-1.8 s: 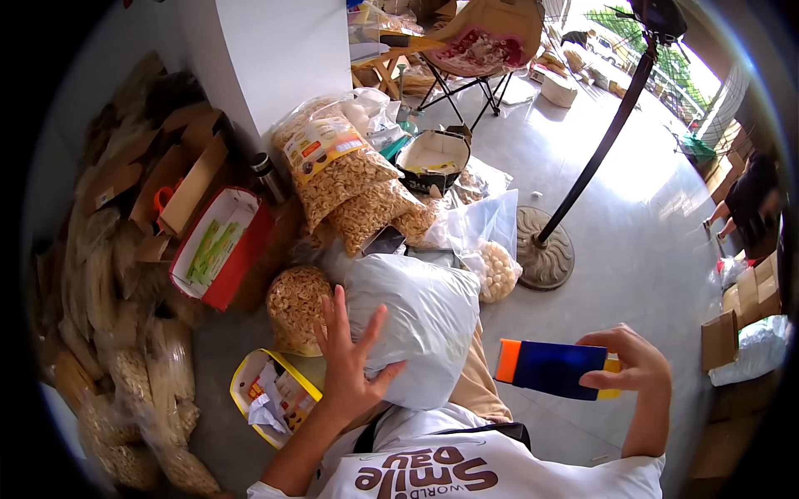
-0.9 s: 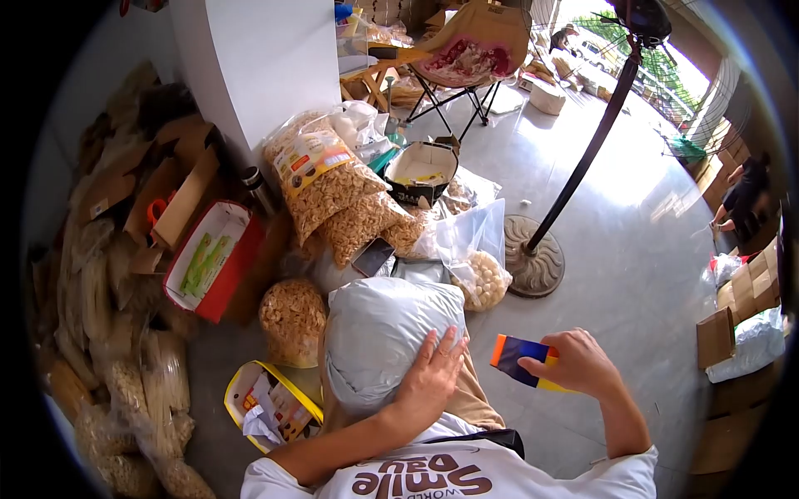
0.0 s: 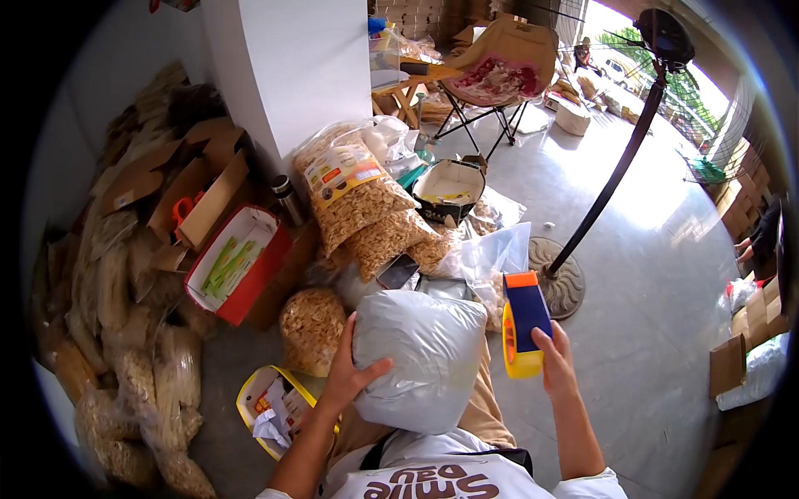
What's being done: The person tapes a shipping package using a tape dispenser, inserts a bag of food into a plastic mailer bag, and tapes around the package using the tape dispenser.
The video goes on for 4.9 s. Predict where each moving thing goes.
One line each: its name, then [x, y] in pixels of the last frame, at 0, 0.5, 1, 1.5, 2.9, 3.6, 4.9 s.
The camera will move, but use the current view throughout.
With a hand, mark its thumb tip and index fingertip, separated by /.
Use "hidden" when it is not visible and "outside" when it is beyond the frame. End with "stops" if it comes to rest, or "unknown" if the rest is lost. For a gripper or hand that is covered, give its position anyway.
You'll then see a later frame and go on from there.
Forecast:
taped gray plastic parcel: [418, 358] [413, 361] [427, 373] [426, 370] [317, 274] stops
blue and yellow tape dispenser: [526, 323] [498, 332] [477, 338] [460, 344] [511, 284] [536, 384] hidden
left hand: [392, 363]/[356, 316] [371, 365]/[350, 333] unknown
right hand: [536, 327]/[532, 324] [496, 346]/[504, 345] [499, 347]/[507, 345] [491, 347]/[501, 345] [559, 290]/[547, 282] [522, 383]/[529, 388] [500, 330]/[502, 317]

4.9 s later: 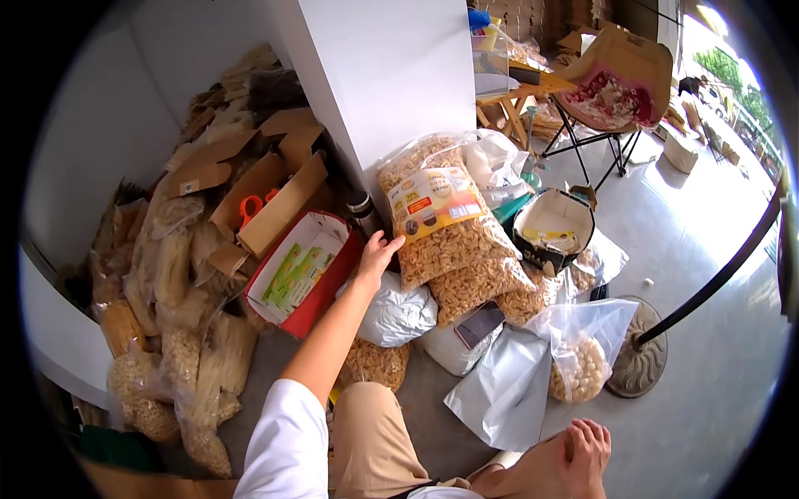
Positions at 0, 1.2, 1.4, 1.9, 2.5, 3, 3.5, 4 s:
clear food bag with yellow and white label: [441, 212] [461, 231] [457, 233] [456, 222] [528, 356] [440, 482] outside outside
left hand: [402, 236]/[382, 231] [395, 174]/[385, 176] [390, 182]/[387, 188] [374, 159]/[378, 172] [458, 223]/[472, 259] unknown
right hand: [566, 445]/[574, 431] [561, 441]/[566, 423] [557, 439]/[562, 422] [555, 451]/[560, 432] [514, 458]/[563, 426] [510, 451]/[470, 436] [521, 377]/[503, 330] [472, 444]/[477, 403]

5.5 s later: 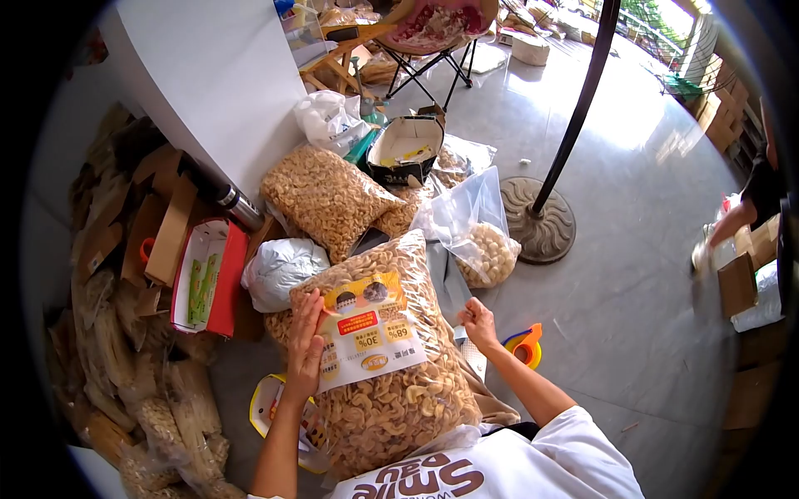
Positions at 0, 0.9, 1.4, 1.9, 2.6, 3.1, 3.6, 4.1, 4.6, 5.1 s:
clear food bag with yellow and white label: hidden [314, 369] [304, 376] [295, 442] stops
gray plastic mailer bag with black lining: [452, 299] [450, 271] [465, 272] [430, 200] [356, 297] [378, 313] [378, 309] [372, 322] [334, 226] [351, 232]
right hand: [462, 312]/[468, 312] [456, 272]/[461, 274] [504, 257]/[505, 259] [401, 105]/[403, 104] [351, 454]/[342, 442] [435, 385]/[459, 373] [454, 347]/[422, 296] [438, 314]/[396, 269] [458, 172]/[441, 164] [454, 230]/[449, 230]

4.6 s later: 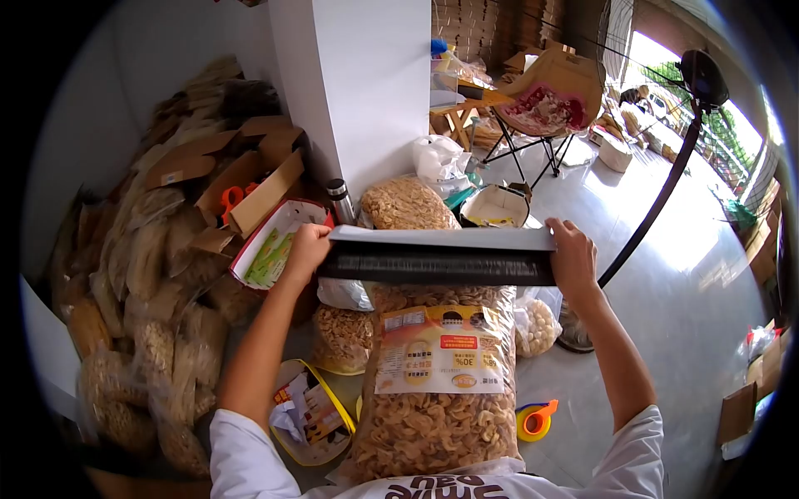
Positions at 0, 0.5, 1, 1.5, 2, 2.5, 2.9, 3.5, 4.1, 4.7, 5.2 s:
clear food bag with yellow and white label: [439, 380] [439, 380] [439, 380] [439, 380] [439, 380] [439, 380] [439, 380] [399, 422] [406, 396] [442, 363] [419, 363]
gray plastic mailer bag with black lining: [439, 253] [449, 265] [456, 275] [455, 283] [454, 305] [458, 323] [449, 324] [372, 345] [407, 363] [439, 379] [430, 385]
left hand: [333, 241]/[336, 237] [371, 294]/[370, 285] [375, 272]/[381, 277] [379, 299]/[379, 300] [383, 335]/[386, 333] [372, 369]/[371, 359] [370, 364]/[378, 360] [296, 394]/[299, 385] [350, 373]/[359, 365] [379, 356]/[383, 348] [374, 346]/[379, 343]
right hand: [560, 245]/[550, 236] [524, 294]/[519, 293] [533, 284]/[534, 274] [540, 309]/[539, 292] [531, 340]/[529, 314] [536, 388]/[531, 367] [517, 390]/[515, 365] [452, 398]/[443, 381] [459, 397]/[453, 393] [491, 410]/[490, 418] [477, 426]/[481, 413]

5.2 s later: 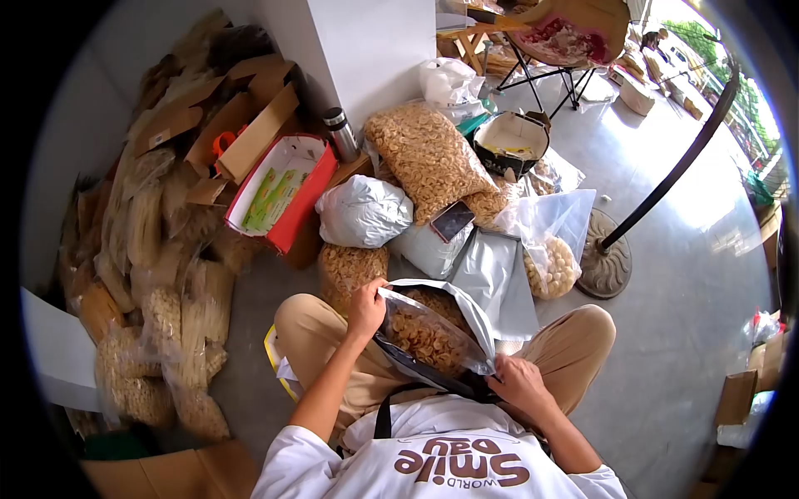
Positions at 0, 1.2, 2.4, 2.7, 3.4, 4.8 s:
clear food bag with yellow and white label: [431, 336] [420, 350] [415, 344] [412, 348] [434, 366] [417, 354]
gray plastic mailer bag with black lining: [443, 334] [437, 340] [431, 343] [428, 344] [417, 345] [422, 349]
left hand: [382, 291]/[388, 287] [384, 300]/[383, 294] [473, 360]/[470, 353] [477, 370]/[484, 354] [421, 350]/[407, 316] [399, 362]/[399, 368]
right hand: [493, 382]/[498, 367] [395, 336]/[392, 315] [506, 358]/[498, 351] [507, 358]/[499, 350] [419, 322]/[410, 301] [477, 345]/[470, 323]

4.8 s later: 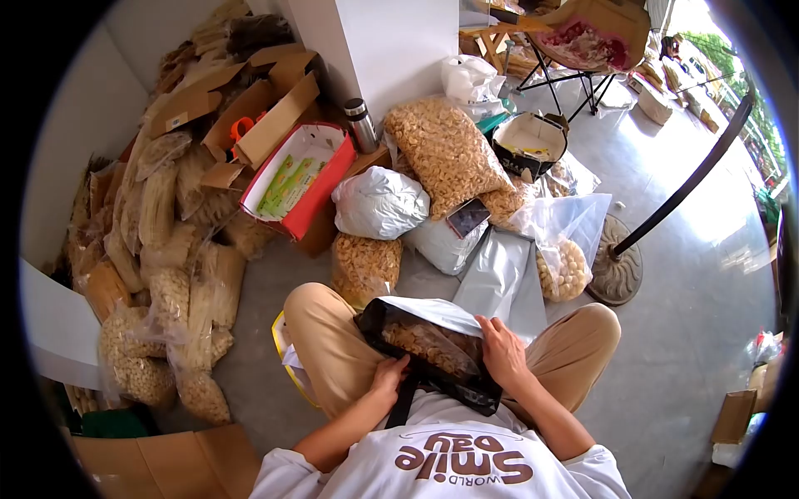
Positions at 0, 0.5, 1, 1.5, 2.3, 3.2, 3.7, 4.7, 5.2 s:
clear food bag with yellow and white label: [427, 347] [444, 329] [436, 322] [426, 326] [422, 330] hidden hidden hidden hidden
gray plastic mailer bag with black lining: [432, 343] [447, 321] [438, 320] [434, 328] [441, 320] [440, 320] [436, 317] [429, 316] [430, 315]
left hand: [407, 355]/[407, 361] [411, 340]/[407, 352] [389, 321]/[376, 327] [393, 328]/[382, 313] [417, 328]/[417, 323] [457, 313]/[449, 325] [460, 302]/[456, 314] [456, 311]/[447, 317] [461, 314]/[452, 317]
right hand: [487, 341]/[481, 319] [490, 306]/[486, 294] [489, 324]/[486, 319] [490, 329]/[487, 320] [437, 341]/[443, 307] [453, 373]/[449, 362] [430, 381]/[419, 361] [471, 320]/[461, 314] [452, 277]/[457, 277]

